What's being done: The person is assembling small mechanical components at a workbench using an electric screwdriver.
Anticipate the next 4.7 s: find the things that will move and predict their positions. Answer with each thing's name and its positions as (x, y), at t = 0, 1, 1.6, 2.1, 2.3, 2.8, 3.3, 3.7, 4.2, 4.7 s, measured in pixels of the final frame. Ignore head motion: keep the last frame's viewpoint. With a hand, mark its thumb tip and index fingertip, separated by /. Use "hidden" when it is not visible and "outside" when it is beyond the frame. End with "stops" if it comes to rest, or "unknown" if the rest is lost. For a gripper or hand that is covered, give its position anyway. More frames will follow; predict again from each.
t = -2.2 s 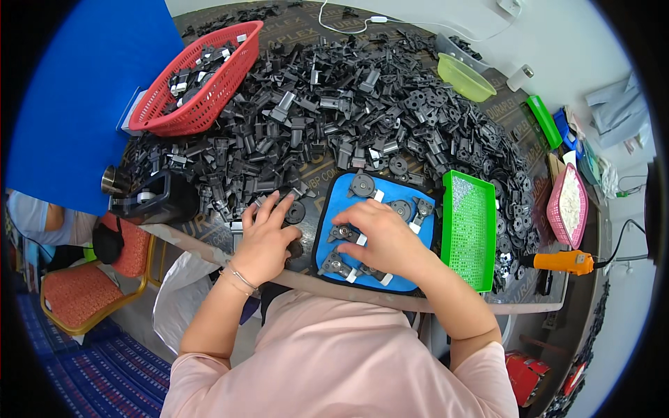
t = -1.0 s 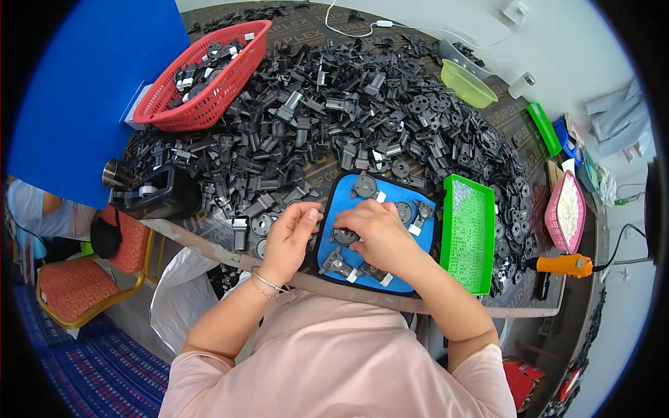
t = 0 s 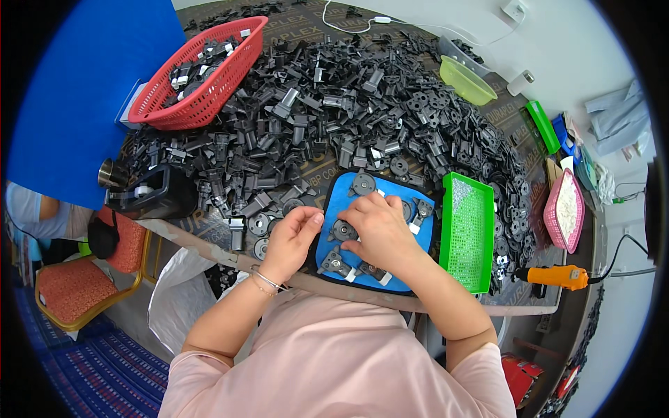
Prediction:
round black plastic cover: (293, 207) (293, 207) (293, 207) (303, 217) (355, 232) (335, 263) stops
round black plastic cover: (281, 230) (281, 230) (281, 230) (281, 230) (281, 230) (281, 230) (281, 230) (281, 230) (279, 231) (378, 245)
left hand: (318, 216)/(323, 216) (325, 222)/(330, 222) (292, 237)/(283, 212) (314, 221)/(313, 216) (341, 253)/(350, 244) (313, 272)/(313, 248) (322, 281)/(321, 256) (324, 277)/(321, 257) (280, 237)/(279, 223) (374, 242)/(373, 228)
right hand: (349, 246)/(343, 217) (351, 246)/(343, 221) (354, 240)/(347, 202) (371, 232)/(372, 196) (357, 258)/(349, 214) (343, 280)/(335, 251) (342, 280)/(331, 252) (345, 278)/(331, 253) (348, 270)/(338, 232) (374, 266)/(379, 229)

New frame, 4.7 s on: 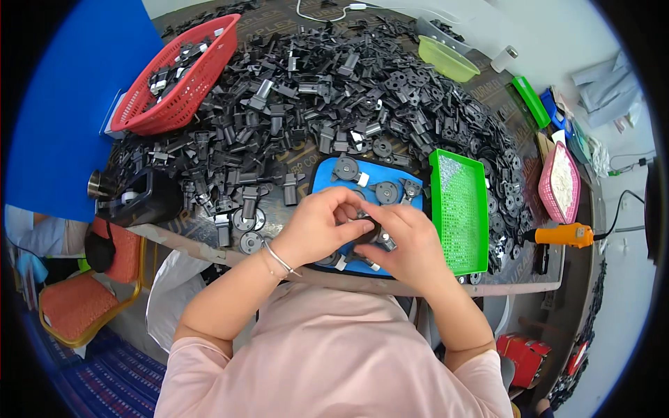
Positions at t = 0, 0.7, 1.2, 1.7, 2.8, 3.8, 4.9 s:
round black plastic cover: (366, 229) (362, 253) stops
round black plastic cover: hidden hidden hidden (233, 226) (414, 189) stops
left hand: (362, 226)/(361, 212) (301, 217)/(296, 202) (258, 234)/(247, 214) (237, 231)/(237, 223) (321, 263)/(332, 251) (288, 241)/(289, 223) (247, 246)/(239, 226)
right hand: (364, 251)/(366, 211) (359, 270)/(368, 242) (362, 267)/(374, 229) (359, 257)/(365, 227) (405, 204)/(422, 180) (406, 211)/(417, 179) (407, 240)/(416, 212)

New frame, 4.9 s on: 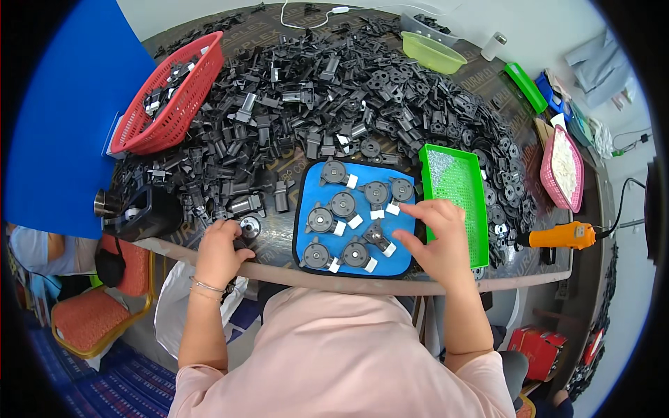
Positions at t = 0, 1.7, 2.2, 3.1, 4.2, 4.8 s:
round black plastic cover: (240, 243) (377, 233) stops
right hand: (397, 238)/(403, 210) (372, 247)/(394, 228) (378, 252)/(380, 224) (377, 252)/(379, 224) (378, 248)/(378, 221) (484, 234)/(512, 224)

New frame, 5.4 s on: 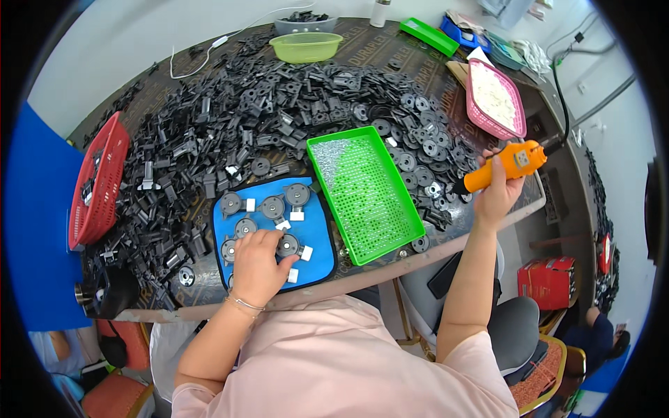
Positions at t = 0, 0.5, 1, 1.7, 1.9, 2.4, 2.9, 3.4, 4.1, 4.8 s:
orange electric screwdriver: (506, 166) (474, 177) (452, 189) (451, 190) (451, 189) (454, 196) (368, 210) (358, 198) (406, 188) (405, 190)
round black plastic cover: (286, 246) (317, 245) stops
left hand: (293, 260)/(283, 237) (314, 260)/(317, 234) (315, 259)/(316, 233) unknown
right hand: (496, 158)/(509, 147) (447, 171)/(459, 151) (419, 183)/(436, 169) (423, 184)/(438, 169) (423, 183)/(438, 169) (437, 189)/(448, 171) (332, 214)/(345, 196) (326, 209)/(338, 186) (373, 187)/(386, 169) (373, 189)/(387, 171)

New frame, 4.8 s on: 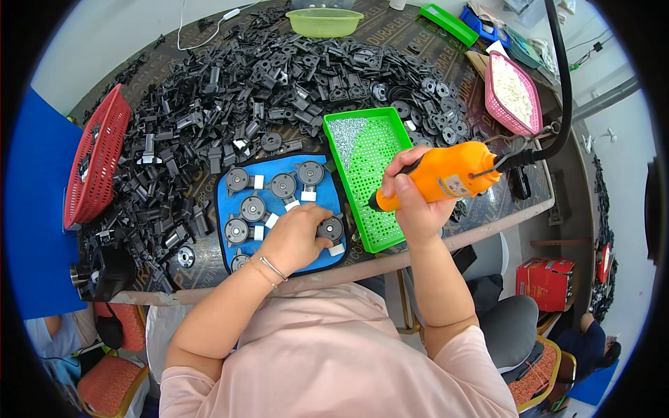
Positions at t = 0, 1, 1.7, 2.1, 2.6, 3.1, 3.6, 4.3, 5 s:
orange electric screwdriver: (440, 177) (391, 199) (379, 204) (453, 184) (445, 176) (447, 176) (408, 217) (473, 183) (470, 176)
round black plastic cover: (310, 173) (310, 173) (310, 173) (310, 173) (310, 173) (310, 173) (310, 173) (310, 173) (320, 195)
left hand: (327, 243)/(329, 218) (330, 243)/(330, 222) (328, 242)/(329, 223) (328, 242)/(331, 217) (328, 244)/(329, 217) (328, 243)/(329, 217) (329, 243)/(331, 217) (328, 245)/(330, 214) (319, 211)/(318, 188)
right hand: (396, 173)/(412, 155) (330, 209)/(341, 185) (316, 217)/(327, 194) (385, 197)/(397, 164) (401, 178)/(412, 156) (406, 173)/(419, 156) (348, 228)/(358, 206) (438, 197)/(445, 163) (432, 171)/(447, 151)

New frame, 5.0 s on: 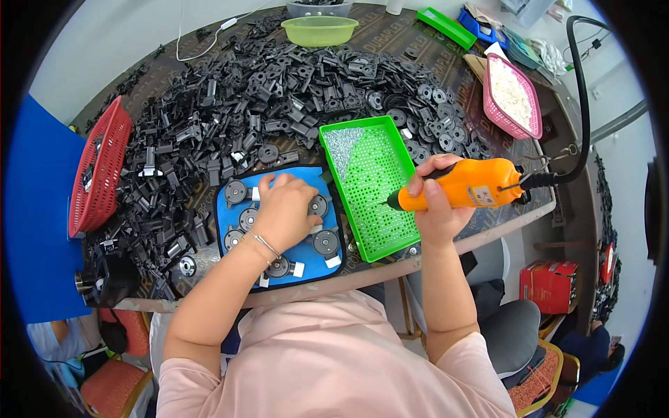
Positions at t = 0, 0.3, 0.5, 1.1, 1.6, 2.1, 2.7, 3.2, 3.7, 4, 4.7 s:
orange electric screwdriver: (462, 186) (450, 180) (449, 179) (413, 181) (376, 171) (448, 170) (440, 175) (457, 181) (367, 162) (363, 160) (445, 173)
right hand: (424, 183)/(438, 162) (411, 177)/(425, 158) (410, 177)/(424, 159) (354, 184)/(369, 160) (320, 185)/(332, 163) (407, 174)/(417, 150) (400, 178)/(410, 155) (412, 178)/(423, 152) (314, 175)/(324, 153) (311, 177)/(322, 153) (406, 175)/(418, 154)

